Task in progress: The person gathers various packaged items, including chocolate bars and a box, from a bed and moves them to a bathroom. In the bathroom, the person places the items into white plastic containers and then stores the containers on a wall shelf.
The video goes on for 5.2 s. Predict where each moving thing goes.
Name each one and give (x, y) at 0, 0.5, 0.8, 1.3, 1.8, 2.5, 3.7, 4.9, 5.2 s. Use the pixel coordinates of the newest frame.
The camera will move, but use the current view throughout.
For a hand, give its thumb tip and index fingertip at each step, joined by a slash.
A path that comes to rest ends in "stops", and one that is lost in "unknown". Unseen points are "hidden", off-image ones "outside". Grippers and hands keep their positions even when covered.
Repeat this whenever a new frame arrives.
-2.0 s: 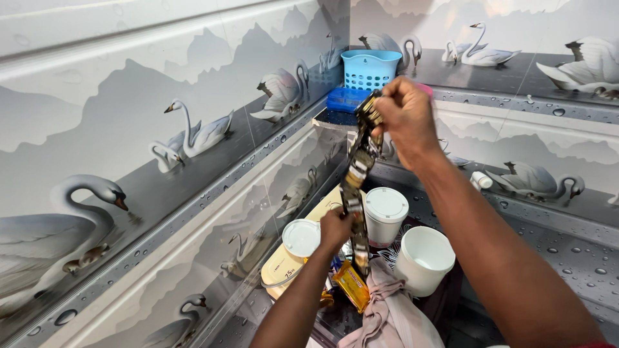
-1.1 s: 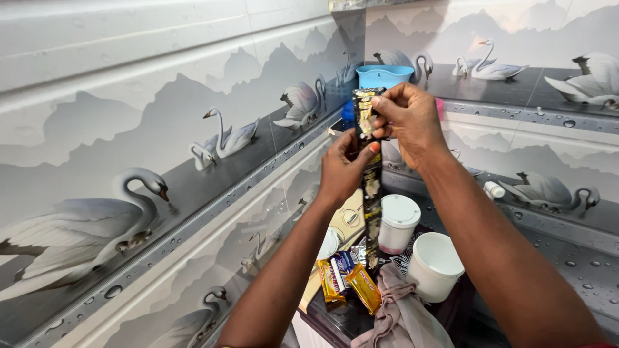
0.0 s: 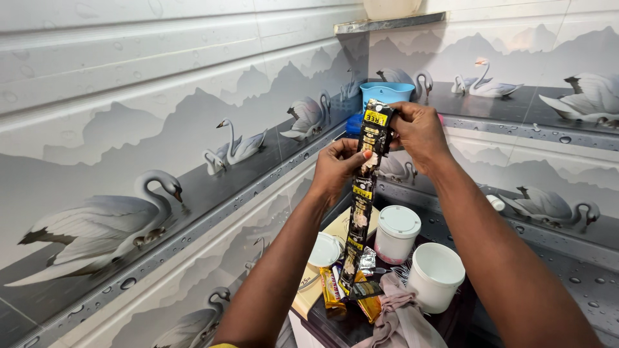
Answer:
black sachet strip: (363, 193) (361, 196) (359, 196) (377, 183) (379, 196) (389, 190) (388, 196) (403, 163) (400, 157)
left hand: (368, 153)/(365, 149) (363, 142)/(357, 142) (361, 135)/(356, 138) (376, 171)/(368, 152) (379, 154)/(377, 137) (382, 127)/(379, 121) (395, 158)/(392, 160) (373, 158)/(385, 191) (367, 159)/(403, 183)
right hand: (385, 112)/(377, 112) (375, 136)/(368, 132) (376, 142)/(366, 141) (392, 123)/(394, 119) (398, 137)/(387, 136) (382, 159)/(376, 147) (406, 142)/(393, 144) (412, 145)/(413, 135) (407, 150)/(408, 142)

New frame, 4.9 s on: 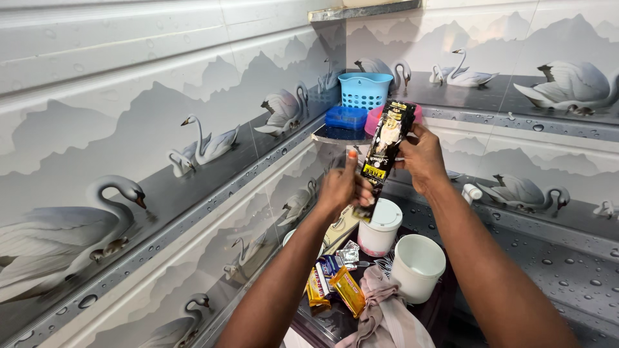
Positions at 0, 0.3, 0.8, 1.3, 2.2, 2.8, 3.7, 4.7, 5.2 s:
black sachet strip: (383, 157) (380, 150) (386, 167) (402, 190) (418, 253) (417, 259) stops
silver foil sachet: (348, 254) (348, 254) (348, 254) (348, 254) (348, 254) (348, 254) (343, 259) (368, 222) (420, 231)
left hand: (353, 153)/(366, 185) (346, 153)/(384, 177) (387, 162)/(389, 163) (410, 187)/(408, 179) (404, 250)/(396, 242) (352, 246)/(343, 234) (349, 283)/(334, 263) (359, 272)/(346, 256) (407, 266)/(396, 239)
right hand: (392, 137)/(392, 128) (387, 143)/(388, 134) (403, 141)/(398, 158) (408, 160)/(404, 150) (424, 250)/(416, 237) (360, 232)/(358, 229) (352, 265)/(348, 251) (365, 235)/(375, 222) (419, 247)/(429, 228)

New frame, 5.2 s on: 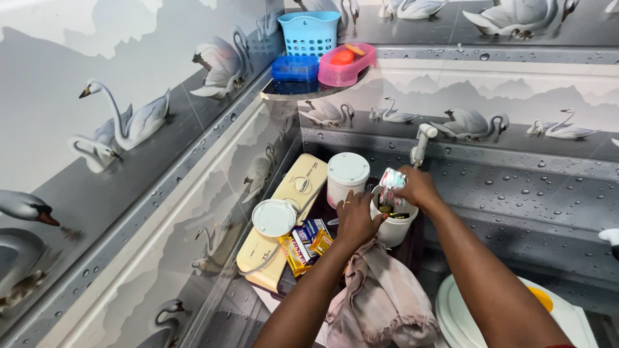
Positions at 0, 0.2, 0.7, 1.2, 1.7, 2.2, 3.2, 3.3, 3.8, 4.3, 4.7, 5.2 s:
white plastic container: (395, 220) (395, 220) (395, 220) (395, 220) (395, 220) (395, 220) (394, 219) (396, 215) (403, 211) (407, 210) (412, 209) (416, 207)
round white lid: (274, 217) (274, 217) (274, 217) (273, 217) (300, 188) (372, 176) (389, 200) (390, 198) (396, 197) (400, 200) stops
silver foil sachet: (393, 180) (385, 207) hidden hidden hidden hidden hidden hidden hidden hidden hidden hidden
left hand: (385, 217)/(371, 193) (375, 212)/(367, 195) (305, 221)/(302, 216) (275, 237)/(276, 238) (295, 207)/(295, 206) (363, 202)/(364, 197) (407, 232)/(362, 194) (412, 230)/(370, 191) (416, 222)/(379, 192) (415, 225)/(384, 196) stops
right hand: (392, 195)/(398, 174) (388, 197)/(391, 178) (319, 206)/(318, 201) (293, 221)/(292, 217) (310, 186)/(319, 169) (366, 181)/(380, 146) (383, 222)/(370, 188) (378, 219)/(370, 190) (379, 214)/(370, 187) (370, 198)/(384, 174) (378, 204)/(374, 180) (376, 190)/(378, 167)

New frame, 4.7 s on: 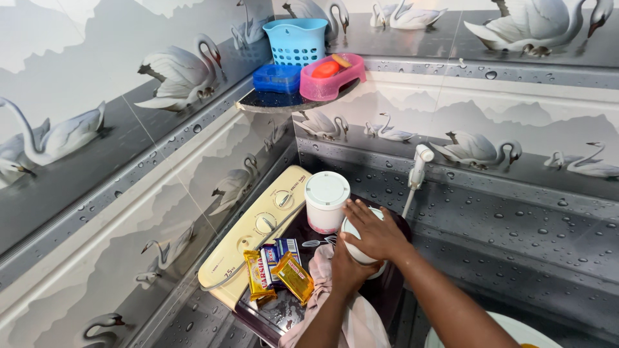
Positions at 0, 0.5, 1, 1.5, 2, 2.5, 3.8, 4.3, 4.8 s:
round white lid: (364, 234) (364, 233) (364, 232) (366, 235) (366, 235) (366, 235) (363, 226) (365, 232) (376, 196)
left hand: (382, 263)/(350, 225) (382, 265)/(351, 224) (383, 261)/(350, 226) (365, 260)/(337, 231) (321, 265)/(322, 265) (322, 262)/(320, 262) (383, 257)/(360, 222) (382, 261)/(336, 215) (393, 240)/(351, 180)
right hand: (343, 235)/(345, 206) (343, 219)/(352, 192) (344, 229)/(344, 205) (349, 208)/(369, 190) (330, 245)/(323, 234) (334, 263)/(330, 258) (341, 236)/(341, 208) (348, 211)/(365, 192) (397, 200)/(410, 170)

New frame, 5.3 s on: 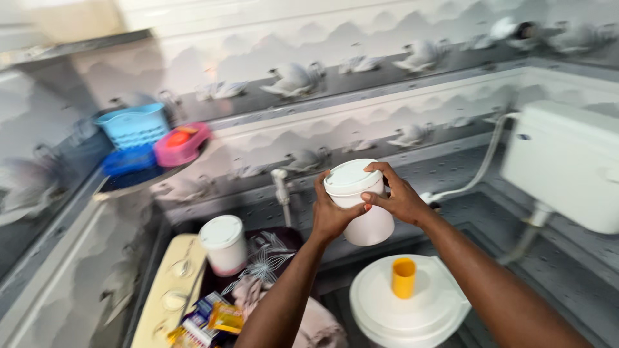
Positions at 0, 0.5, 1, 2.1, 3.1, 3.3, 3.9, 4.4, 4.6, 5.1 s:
white plastic container: (360, 204) (600, 192) outside hidden hidden hidden hidden hidden hidden hidden
round white lid: (352, 176) (595, 148) outside hidden hidden hidden hidden hidden hidden hidden
left hand: (368, 206)/(326, 172) (611, 193)/(546, 136) outside unknown
right hand: (363, 198)/(367, 170) (607, 176)/(617, 147) outside unknown

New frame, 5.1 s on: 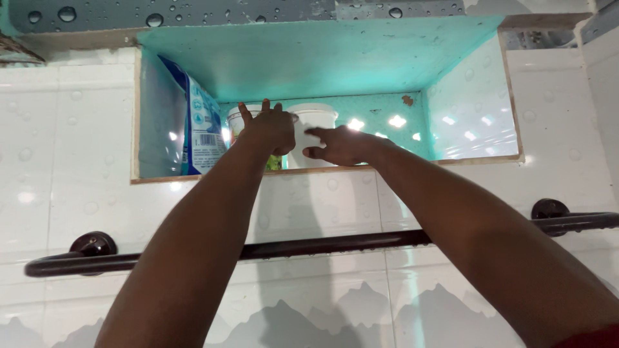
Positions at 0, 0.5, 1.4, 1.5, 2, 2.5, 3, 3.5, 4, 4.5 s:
left hand: (272, 146)/(294, 115) (272, 155)/(250, 95) unknown
right hand: (305, 154)/(309, 130) (273, 150)/(258, 71) unknown

